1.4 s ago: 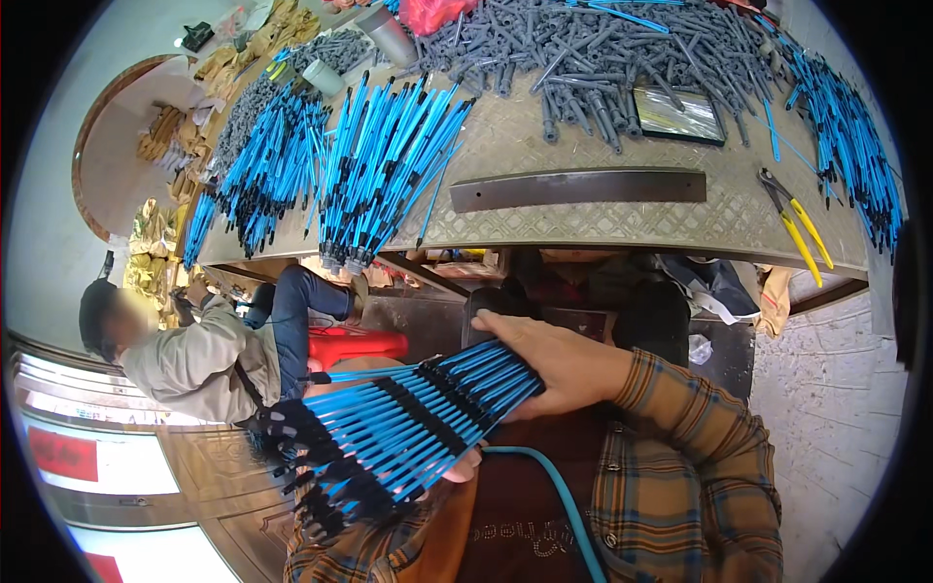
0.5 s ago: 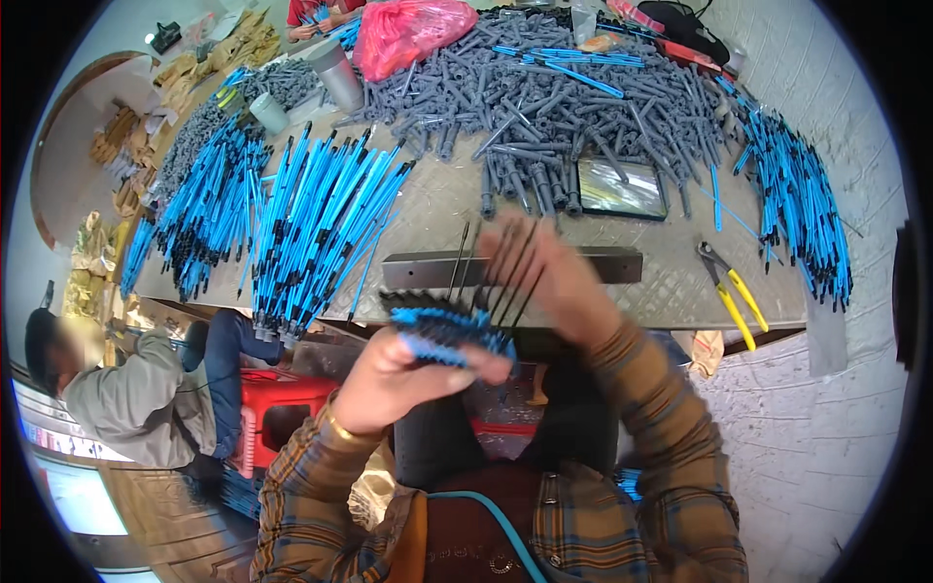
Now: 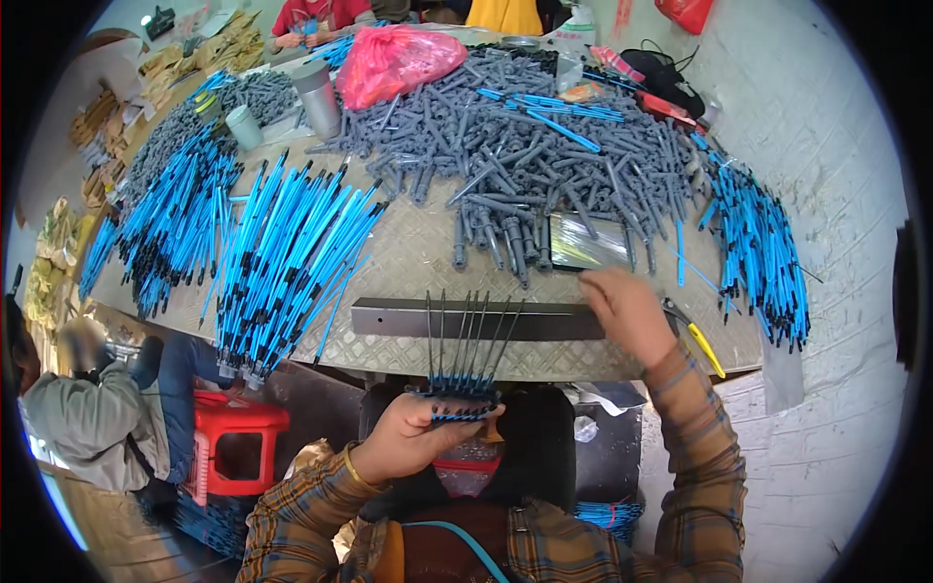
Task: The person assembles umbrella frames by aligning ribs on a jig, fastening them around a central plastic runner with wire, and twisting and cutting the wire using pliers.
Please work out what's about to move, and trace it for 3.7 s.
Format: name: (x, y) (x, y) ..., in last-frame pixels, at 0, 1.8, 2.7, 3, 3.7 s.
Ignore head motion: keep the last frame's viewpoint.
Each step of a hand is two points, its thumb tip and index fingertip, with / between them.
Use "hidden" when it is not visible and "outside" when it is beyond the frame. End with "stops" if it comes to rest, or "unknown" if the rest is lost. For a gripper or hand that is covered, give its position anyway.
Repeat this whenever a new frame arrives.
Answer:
bundle of blue and black umbrella ribs: (461, 396) (453, 361) (459, 365) (458, 368) (463, 376)
left hand: (474, 429)/(494, 415) (472, 383)/(482, 368) (476, 386)/(489, 372) stops

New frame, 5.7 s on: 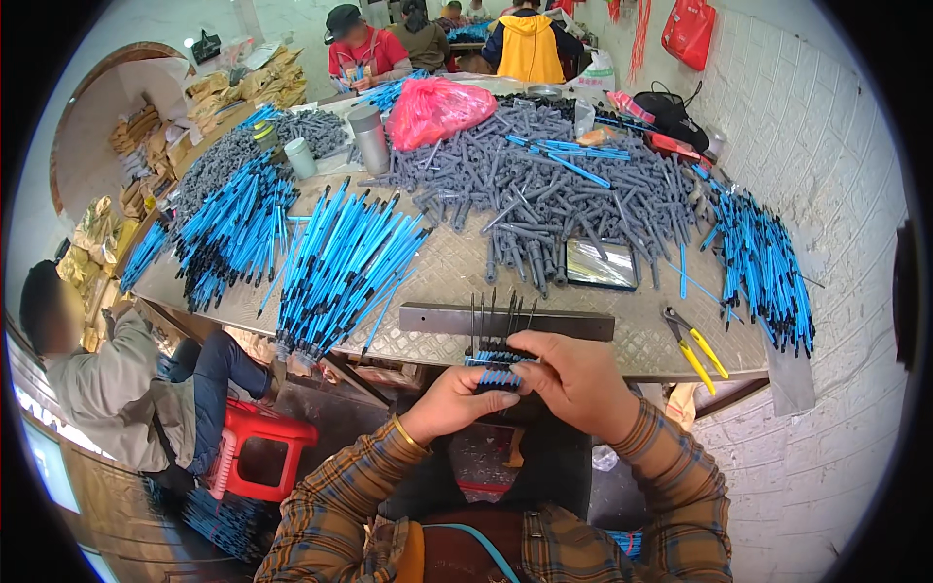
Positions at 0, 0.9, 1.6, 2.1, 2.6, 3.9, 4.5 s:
bundle of blue and black umbrella ribs: (497, 369) (481, 368) (478, 368) (485, 364) (492, 358) (491, 358) (483, 360)
thin metal wire: (499, 364) (476, 357) (492, 375) (498, 371) (502, 371) hidden (489, 356)
thin metal wire: hidden hidden hidden hidden hidden (592, 269) (515, 340)
left hand: (510, 396)/(525, 384) (498, 392)/(514, 378) (491, 397)/(507, 388) (496, 397)/(513, 389) (501, 391)/(516, 384) (505, 383)/(517, 374) (496, 384)/(510, 376)
right hand: (525, 367)/(514, 350) (520, 365)/(502, 351) (596, 248)/(608, 250) (582, 219)/(591, 220) (604, 263)/(608, 261) (614, 281)/(615, 273) (555, 354)/(549, 344)

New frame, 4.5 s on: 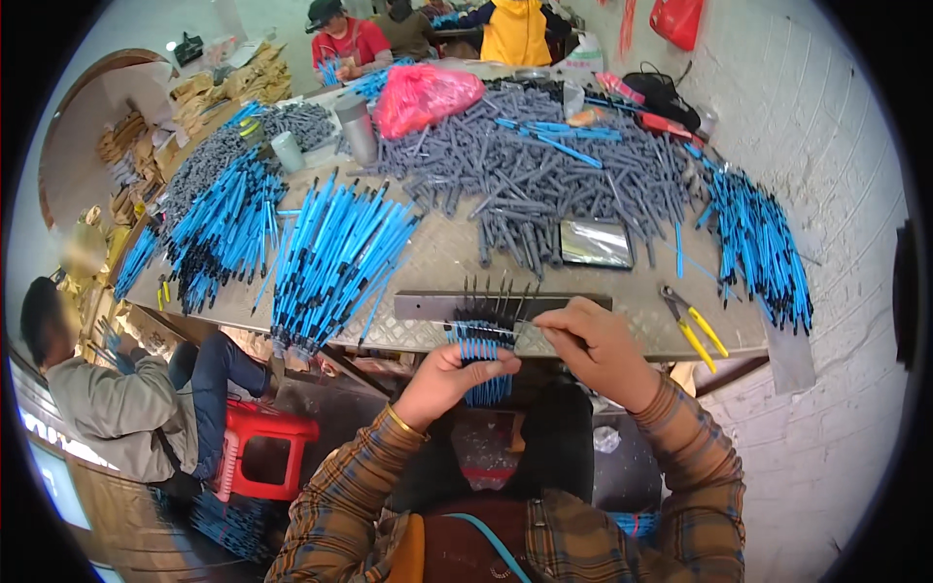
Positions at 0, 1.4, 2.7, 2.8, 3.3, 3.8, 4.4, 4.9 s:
bundle of blue and black umbrella ribs: (483, 345) (484, 353) (502, 344) (502, 339) (514, 342) (524, 337) (528, 332) (521, 338)
left hand: (496, 369)/(510, 361) (498, 378)/(511, 368) (519, 376)/(529, 370) (519, 375)/(528, 372) (527, 376)/(532, 373) (531, 374)/(541, 368) (535, 376)/(535, 368) (531, 369)/(542, 363)
right hand: (555, 336)/(548, 326) (539, 346)/(534, 332) (538, 335)/(526, 319) (539, 332)/(530, 312) (533, 322)/(525, 311) (538, 320)/(533, 308) (552, 316)/(550, 302) (539, 319)/(538, 311)

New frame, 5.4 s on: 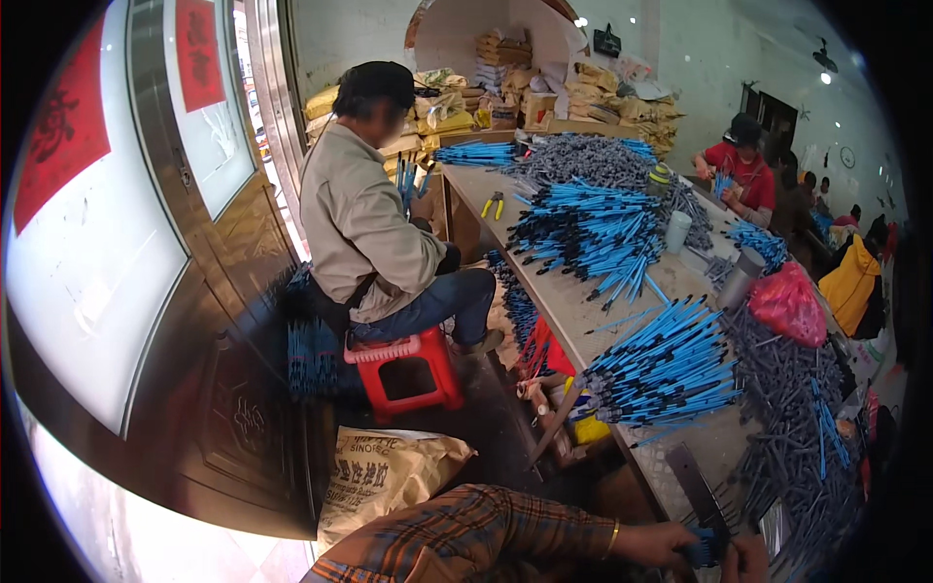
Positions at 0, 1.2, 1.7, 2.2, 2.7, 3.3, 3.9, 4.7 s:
bundle of blue and black umbrella ribs: (704, 547) (686, 535) (685, 537) (682, 538) (680, 537) (683, 539) (694, 543) (697, 534)
left hand: (684, 570)/(691, 565) (667, 557)/(679, 559) (668, 560)/(677, 560) (664, 563)/(672, 562) (662, 563)/(672, 563) (666, 563)/(678, 563) (676, 563)/(684, 561) (678, 562)/(685, 559)
right hand: (736, 539)/(737, 531) (714, 543)/(719, 529) (708, 544)/(717, 530) (705, 543)/(713, 531) (704, 539)/(713, 526) (722, 554)/(725, 553) (724, 563)/(724, 561) (776, 532)/(778, 526)

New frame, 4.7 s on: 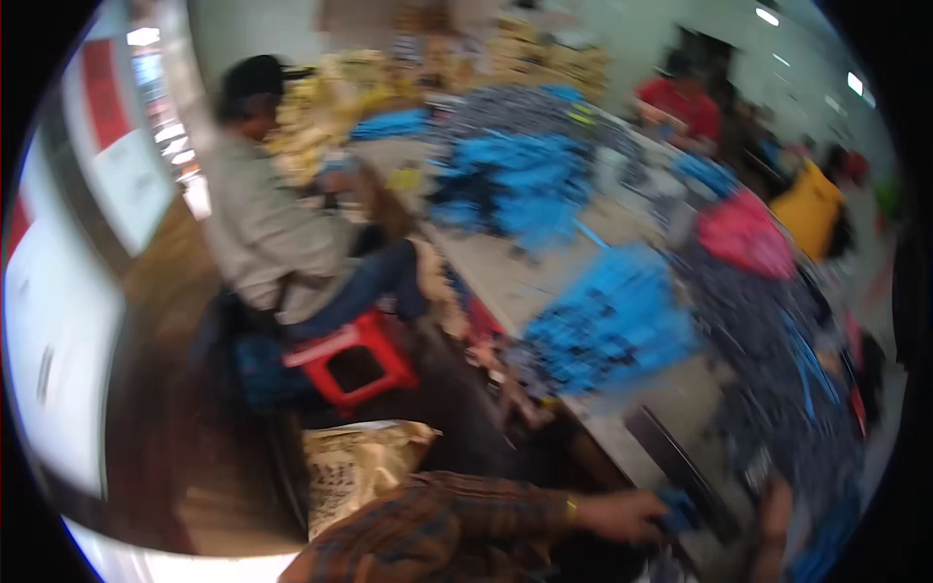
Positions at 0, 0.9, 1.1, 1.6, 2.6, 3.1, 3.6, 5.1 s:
bundle of blue and black umbrella ribs: (678, 510) (657, 502) (656, 501) (653, 498) (646, 492) (646, 488) (636, 487) (669, 506)
thin metal wire: hidden (660, 506) (660, 506) (661, 504) (661, 500) (667, 486) hidden hidden
thin metal wire: hidden (668, 495) (665, 495) (665, 490) (664, 480) (679, 464) hidden hidden
thin metal wire: hidden (746, 485) (712, 493) (710, 479) (692, 450) (685, 438) (681, 433) hidden
left hand: (659, 541)/(667, 536) (645, 528)/(657, 528) (645, 527)/(657, 527) unknown
right hand: (770, 491)/(771, 485) (747, 500)/(749, 498) (719, 514)/(722, 504) (717, 504)/(721, 490) (699, 467)/(700, 458) (691, 450)/(691, 443) (690, 445)/(687, 439) (705, 467)/(707, 462)

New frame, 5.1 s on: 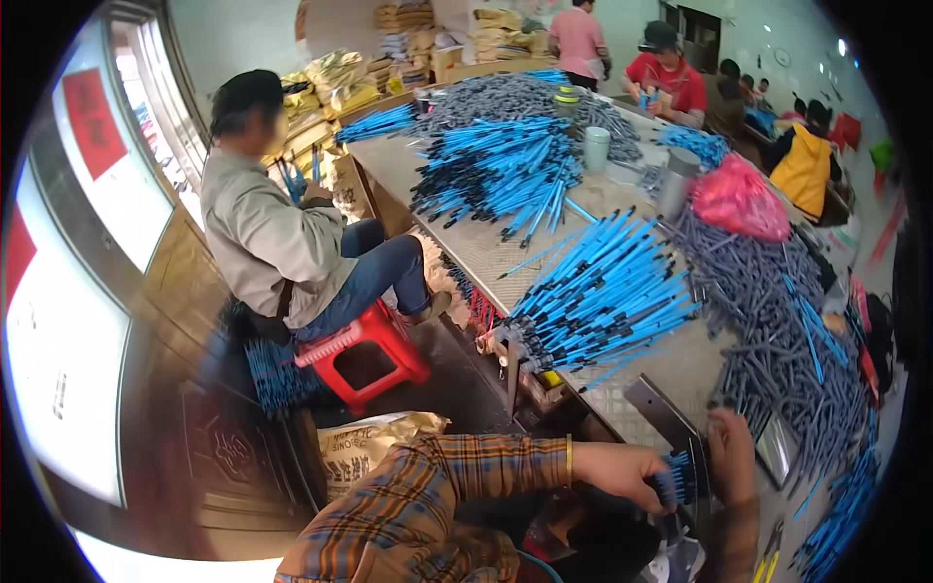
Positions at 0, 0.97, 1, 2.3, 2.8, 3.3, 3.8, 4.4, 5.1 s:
bundle of blue and black umbrella ribs: (675, 478) (529, 539) (527, 539) (583, 521) (587, 516) (589, 518) (591, 524) (590, 525) (575, 515)
thin metal wire: hidden (532, 532) (529, 527) (636, 479) (636, 475) (639, 482) (623, 489) (619, 489) (620, 475)
thin metal wire: hidden (527, 526) (524, 524) (629, 478) (634, 477) (638, 484) (622, 494) (619, 493) (619, 477)
grey plastic runner: hidden hidden hidden hidden hidden hidden hidden (724, 336) (601, 462)
left hand: (653, 514)/(668, 511) (509, 571)/(515, 568) (509, 573)/(515, 569) (596, 485)/(607, 470) (609, 466)/(609, 467) (615, 470)/(620, 466) (730, 335)/(727, 328) (723, 351)/(729, 333) (606, 448)/(612, 443)
right hand: (711, 436)/(713, 430) (549, 561)/(543, 542) (544, 564)/(538, 543) (577, 511)/(571, 507) (581, 505)/(570, 505) (582, 509)/(573, 506) (582, 517)/(570, 516) (579, 517)/(570, 513) (564, 508)/(559, 502)

